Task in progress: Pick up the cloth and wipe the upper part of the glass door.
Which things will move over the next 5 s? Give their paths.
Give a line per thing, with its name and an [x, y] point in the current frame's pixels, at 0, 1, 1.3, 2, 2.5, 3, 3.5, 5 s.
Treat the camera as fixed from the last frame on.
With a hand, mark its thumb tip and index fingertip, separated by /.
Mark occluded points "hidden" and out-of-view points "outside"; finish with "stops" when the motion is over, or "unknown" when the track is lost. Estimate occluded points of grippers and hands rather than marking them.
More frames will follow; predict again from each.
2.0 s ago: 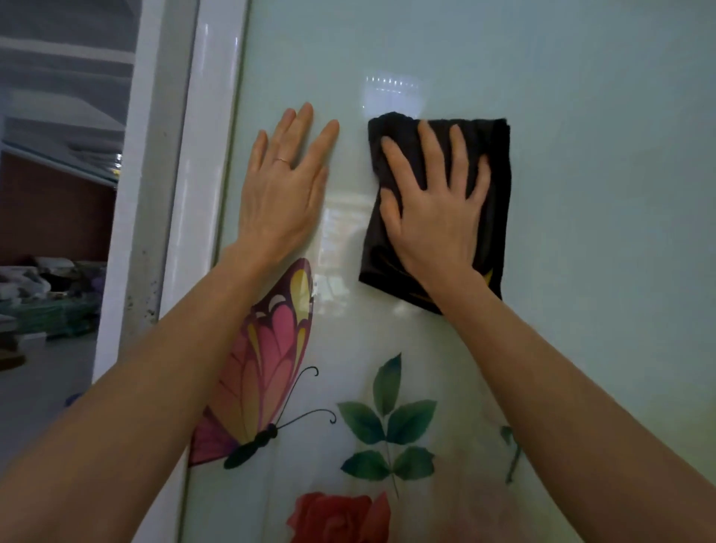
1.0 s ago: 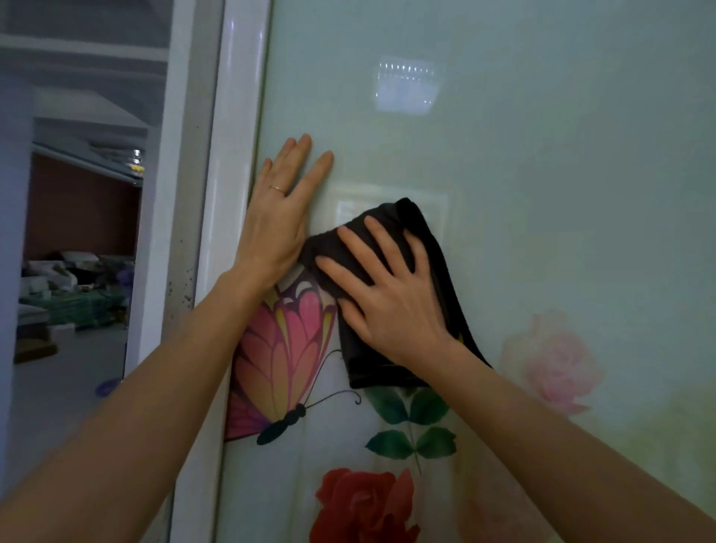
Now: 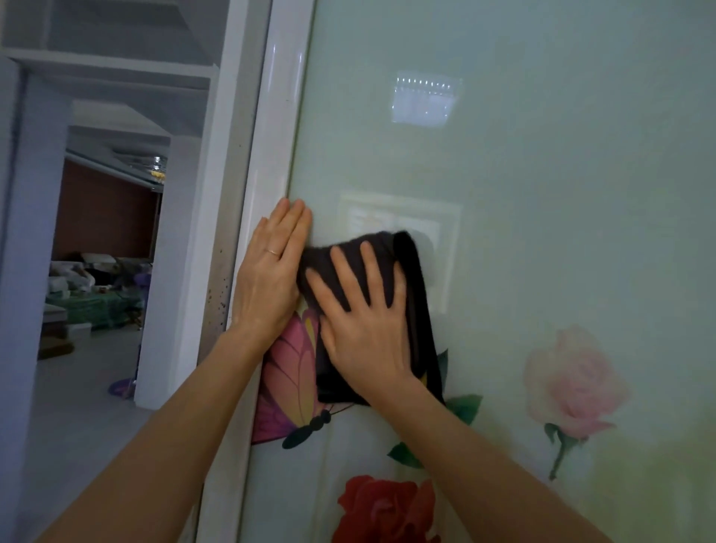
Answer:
dark gray cleaning cloth: [367, 316] [430, 323] [515, 344] [563, 354] [472, 343] [524, 356] [559, 368] outside
left hand: [287, 243]/[295, 205] [339, 273]/[331, 231] [338, 275]/[330, 231] [353, 275]/[341, 231] [352, 278]/[340, 232] [453, 293]/[455, 248] [468, 292]/[471, 247] [531, 305]/[559, 264]
right hand: [328, 302]/[322, 262] [389, 303]/[393, 258] [471, 314]/[488, 274] [520, 318]/[543, 278] [430, 318]/[431, 275] [487, 324]/[487, 285] [517, 337]/[519, 297] [688, 359]/[707, 326]

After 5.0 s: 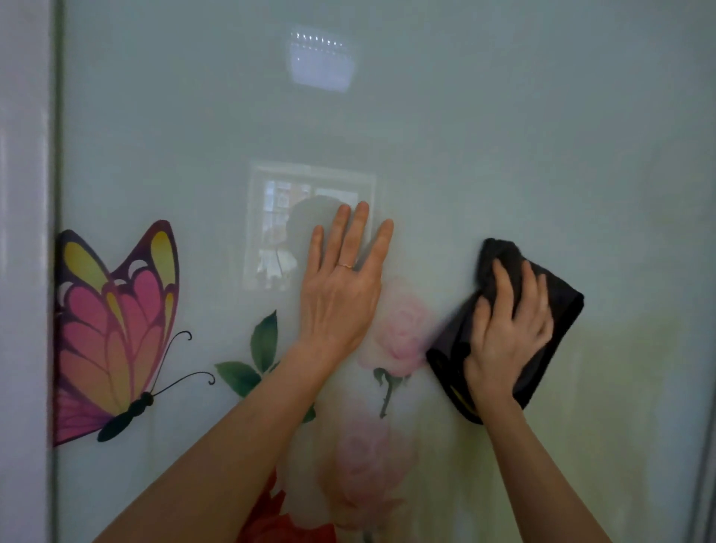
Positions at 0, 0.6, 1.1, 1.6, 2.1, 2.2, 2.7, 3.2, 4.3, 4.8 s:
dark gray cleaning cloth: [507, 329] [540, 333] [560, 336] [543, 347] [557, 339] [564, 343] [590, 334] [622, 338] [672, 347] [678, 360]
left hand: [361, 259]/[377, 217] [394, 261]/[406, 221] [428, 265]/[441, 225] [457, 266]/[464, 226] [496, 272]/[503, 233] [499, 272]/[506, 232] [523, 272]/[533, 233] [538, 274]/[548, 236] [576, 284]/[590, 247] [580, 286]/[591, 249]
right hand: [489, 295]/[502, 265] [520, 301]/[530, 271] [535, 306]/[539, 272] [515, 318]/[509, 287] [533, 312]/[535, 277] [537, 315]/[535, 281] [554, 303]/[570, 268] [604, 308]/[615, 277] [653, 312]/[670, 283] [657, 324]/[682, 299]

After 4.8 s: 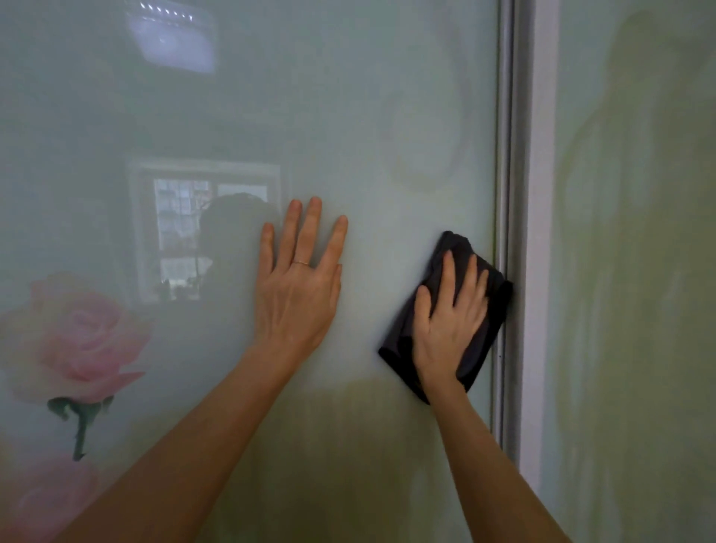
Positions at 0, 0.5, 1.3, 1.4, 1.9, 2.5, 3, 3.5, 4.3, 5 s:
dark gray cleaning cloth: [449, 318] [439, 332] [450, 392] [454, 388] [437, 438] [384, 452] [335, 474] [314, 408] [258, 423] [184, 452]
left hand: [330, 255]/[334, 213] [330, 255]/[334, 212] [327, 266]/[336, 225] [325, 271]/[333, 227] [321, 271]/[331, 229] [313, 277]/[323, 235] [275, 278]/[280, 232] [226, 273]/[225, 224] [162, 274]/[155, 223] [65, 287]/[49, 233]
right hand: [427, 285]/[450, 256] [420, 294]/[450, 276] [428, 365]/[445, 336] [432, 356]/[449, 328] [409, 411]/[416, 378] [343, 443]/[332, 410] [299, 475]/[270, 452] [275, 401]/[249, 373] [222, 419]/[177, 398] [155, 455]/[86, 440]

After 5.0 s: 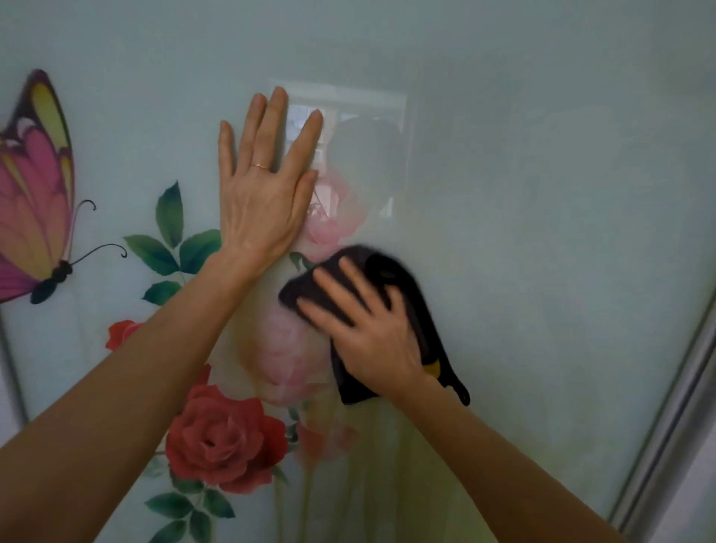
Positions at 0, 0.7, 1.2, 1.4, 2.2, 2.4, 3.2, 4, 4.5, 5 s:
dark gray cleaning cloth: [370, 322] [321, 328] [294, 299] [265, 369] [223, 299] [205, 282] [173, 349] [148, 323] [129, 373] [114, 374]
left hand: [308, 161]/[307, 108] [253, 180]/[252, 132] [206, 181]/[207, 133] [179, 188]/[178, 141] [110, 163]/[110, 120] [85, 155]/[82, 108] [56, 195]/[47, 150] [25, 189]/[1, 142] [27, 193]/[2, 145] [21, 204]/[24, 165]
right hand: [346, 319]/[306, 291] [291, 325]/[254, 302] [266, 289]/[232, 262] [234, 360]/[207, 352] [199, 293]/[161, 271] [182, 278]/[140, 249] [153, 346]/[114, 336] [123, 321]/[85, 300] [109, 369]/[71, 356] [93, 369]/[51, 355]

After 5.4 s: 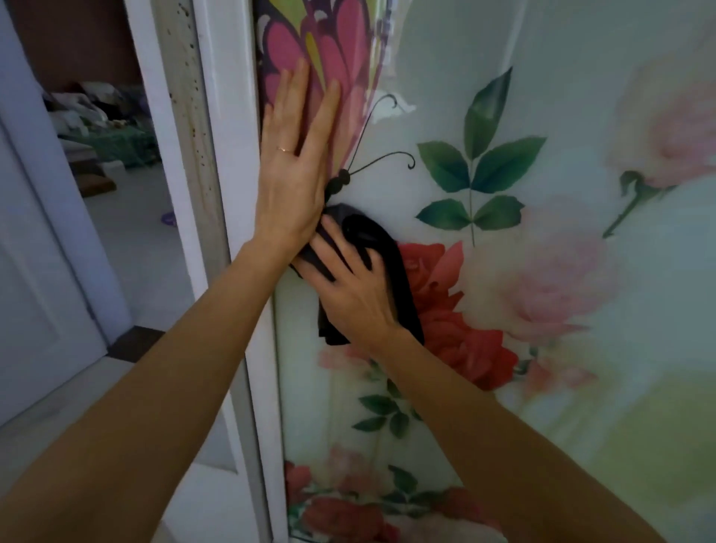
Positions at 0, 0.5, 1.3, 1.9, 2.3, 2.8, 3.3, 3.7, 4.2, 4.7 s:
dark gray cleaning cloth: [357, 278] [390, 294] [474, 301] [508, 303] [569, 316] [543, 311] [552, 316] [649, 331] [668, 341] [714, 351]
left hand: [314, 132]/[323, 88] [312, 180]/[318, 141] [333, 234]/[327, 198] [381, 250]/[378, 213] [406, 249]/[416, 214] [417, 251]/[417, 211] [450, 258]/[458, 223] [524, 262]/[558, 230] [524, 263]/[560, 227] [567, 274]/[618, 241]
right hand: [323, 263]/[298, 247] [365, 271]/[353, 239] [447, 270]/[461, 241] [482, 274]/[499, 244] [545, 283]/[564, 255] [514, 280]/[526, 250] [516, 284]/[529, 255] [636, 297]/[677, 272] [648, 305]/[690, 281] [698, 317]/outside

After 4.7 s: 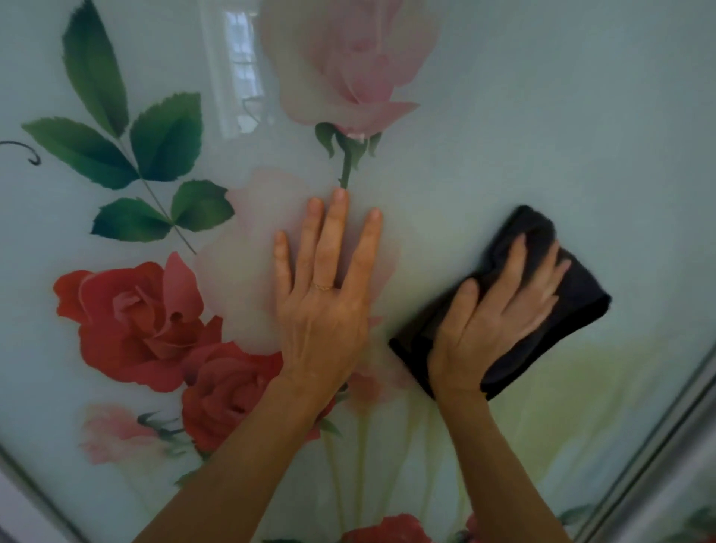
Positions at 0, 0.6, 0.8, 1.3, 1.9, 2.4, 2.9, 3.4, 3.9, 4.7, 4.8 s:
dark gray cleaning cloth: [502, 306] [558, 298] [598, 296] [644, 289] outside outside outside outside outside outside outside
left hand: [344, 259]/[361, 209] [450, 241]/[481, 191] [462, 239]/[493, 188] [524, 234]/[565, 183] [552, 237]/[619, 181] [594, 220]/[653, 168] [598, 220]/[656, 166] [598, 219]/[652, 168] [595, 216]/[644, 169] [602, 218]/[652, 169] [608, 217]/[653, 168]
right hand: [480, 274]/[517, 241] [528, 281]/[529, 240] [566, 280]/[571, 242] [621, 269]/[623, 232] [706, 254]/outside outside [714, 265]/outside [705, 260]/outside [711, 253]/outside [689, 285]/outside [690, 279]/outside

